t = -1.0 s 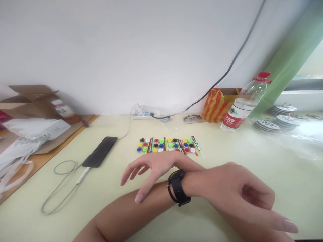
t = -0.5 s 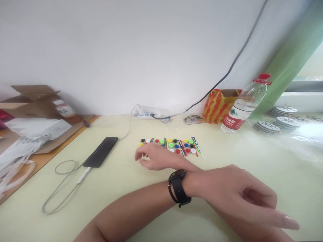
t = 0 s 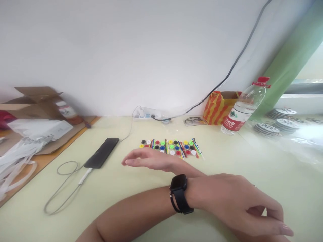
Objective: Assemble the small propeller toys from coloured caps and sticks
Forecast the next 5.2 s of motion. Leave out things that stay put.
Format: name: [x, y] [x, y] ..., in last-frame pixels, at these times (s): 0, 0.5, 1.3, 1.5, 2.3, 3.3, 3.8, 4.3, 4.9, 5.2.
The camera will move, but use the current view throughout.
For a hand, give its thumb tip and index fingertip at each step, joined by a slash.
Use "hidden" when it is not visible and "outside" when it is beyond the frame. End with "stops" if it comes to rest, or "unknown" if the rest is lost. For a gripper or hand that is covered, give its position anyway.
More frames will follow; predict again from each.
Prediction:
left hand: outside/[272, 232] [296, 238]/[265, 223] [214, 174]/[201, 166] [189, 134]/[176, 140] [201, 145]/[193, 149] [207, 162]/[202, 166] [207, 164]/[203, 168] [202, 162]/[197, 165] [150, 141]/[152, 133] [158, 145]/[159, 138]
right hand: [129, 160]/[124, 169] [130, 158]/[124, 168] [175, 155]/[173, 159] [168, 183]/[167, 187] [144, 168]/[145, 175] [157, 175]/[160, 181] [152, 181]/[153, 187] [186, 196]/[190, 206] [226, 172]/[219, 163] [189, 148]/[187, 138]

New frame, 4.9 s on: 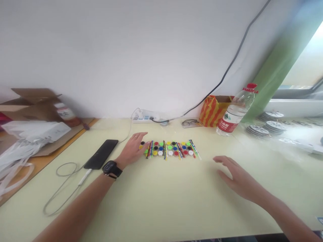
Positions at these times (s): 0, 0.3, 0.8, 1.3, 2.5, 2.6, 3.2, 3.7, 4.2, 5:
left hand: [149, 142]/[150, 135] [157, 146]/[157, 139] [160, 150]/[163, 140] [159, 150]/[161, 140] [155, 142]/[157, 135] [156, 142]/[157, 135] [163, 155]/[167, 142] [162, 153]/[165, 142] [161, 151]/[164, 141] [178, 176]/[174, 182]
right hand: [219, 169]/[213, 161] [185, 149]/[183, 139] [182, 149]/[179, 141] [181, 150]/[179, 140] [191, 138]/[188, 133] [190, 139]/[187, 134] [192, 140]/[188, 134] [198, 139]/[200, 146] [201, 147]/[205, 151] [203, 151]/[205, 152]

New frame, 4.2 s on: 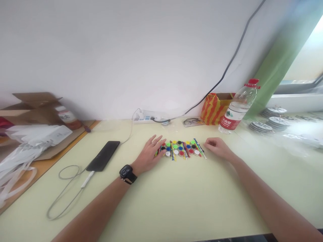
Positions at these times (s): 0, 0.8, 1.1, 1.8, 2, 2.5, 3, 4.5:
white plastic stick: [203, 149] [204, 146] [200, 138] [198, 146] [199, 148] [188, 163] [182, 161] [176, 168]
white round cap: [196, 152] [196, 152] [196, 152] [196, 152] [196, 152] [182, 165] [178, 165] [178, 166]
left hand: [164, 151]/[167, 140] [182, 175]/[178, 181] [181, 174]/[178, 180] [182, 177]/[180, 179] [182, 176]/[181, 178] [185, 173]/[185, 162] [180, 170]/[180, 162] [183, 171]/[180, 168]
right hand: [204, 146]/[208, 150] [207, 150]/[209, 151] [205, 145]/[202, 142] [200, 153]/[200, 153] [199, 153]/[199, 154] [187, 166]/[185, 167] [185, 166]/[186, 167] [186, 170]/[185, 172]

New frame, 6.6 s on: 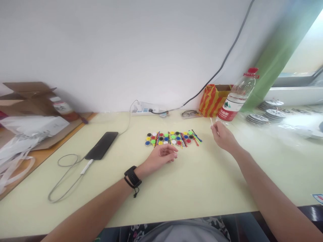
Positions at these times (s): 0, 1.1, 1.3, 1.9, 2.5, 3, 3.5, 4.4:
white plastic stick: [213, 126] [215, 135] stops
red plastic stick: [196, 141] [196, 140] [197, 139] [200, 127] [195, 141] [194, 140] [196, 137] [198, 147]
red round cap: [188, 141] [188, 141] [188, 141] [188, 141] [188, 141] [188, 141] [189, 141] [193, 153]
left hand: [179, 155]/[178, 153] [179, 157]/[179, 157] stops
right hand: [211, 129]/[212, 132] [196, 143]/[200, 146] [199, 143]/[200, 145] [205, 133]/[202, 132] [201, 144]/[197, 145] [197, 140]/[198, 144] [201, 137]/[201, 140] [202, 143]/[204, 146]

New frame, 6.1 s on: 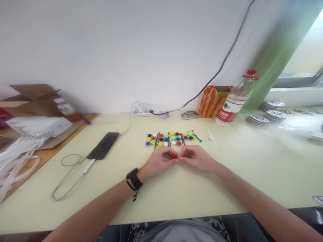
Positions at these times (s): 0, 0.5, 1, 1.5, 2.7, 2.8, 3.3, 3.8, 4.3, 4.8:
red plastic stick: [179, 157] [179, 158] [179, 157] [178, 154] [175, 150] [175, 150] [178, 154] [182, 158] [199, 130] [208, 133]
red round cap: [176, 157] [177, 158] [177, 155] [176, 152] [175, 149] [175, 149] [178, 154] [180, 156] [201, 133] hidden
left hand: [180, 161]/[179, 158] [180, 162]/[178, 160] [178, 157]/[177, 154] [178, 155]/[176, 152] [176, 151]/[173, 149] [176, 151]/[173, 149] [178, 156]/[177, 153] [181, 162]/[179, 157] [178, 157]/[177, 152] [179, 159]/[178, 158]
right hand: [180, 160]/[182, 160] [181, 159]/[183, 160] [184, 153]/[179, 142] [183, 152]/[189, 159] [186, 145]/[181, 141] [186, 146]/[183, 150] [182, 153]/[183, 155] [180, 155]/[186, 163] [199, 132]/[202, 138] [209, 134]/[212, 134]

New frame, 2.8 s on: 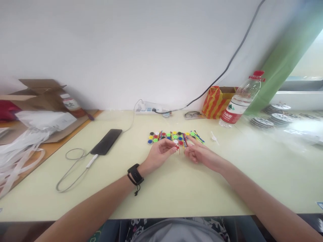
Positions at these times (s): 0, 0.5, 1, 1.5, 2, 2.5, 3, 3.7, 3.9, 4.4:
red plastic stick: [179, 148] [182, 152] [185, 156] [202, 129] [211, 133] [211, 131] stops
red round cap: [177, 148] [180, 152] [182, 155] [204, 133] hidden hidden hidden hidden hidden hidden
left hand: [179, 150]/[176, 147] [181, 155]/[179, 152] [183, 161]/[181, 156] [181, 155]/[180, 151] [181, 157]/[180, 157] [181, 159]/[180, 159] [182, 160]/[180, 160] stops
right hand: [189, 145]/[185, 149] [185, 152]/[185, 154] [183, 154]/[188, 162] [202, 131]/[205, 138] [212, 134]/[215, 134] [202, 139]/[203, 141] stops

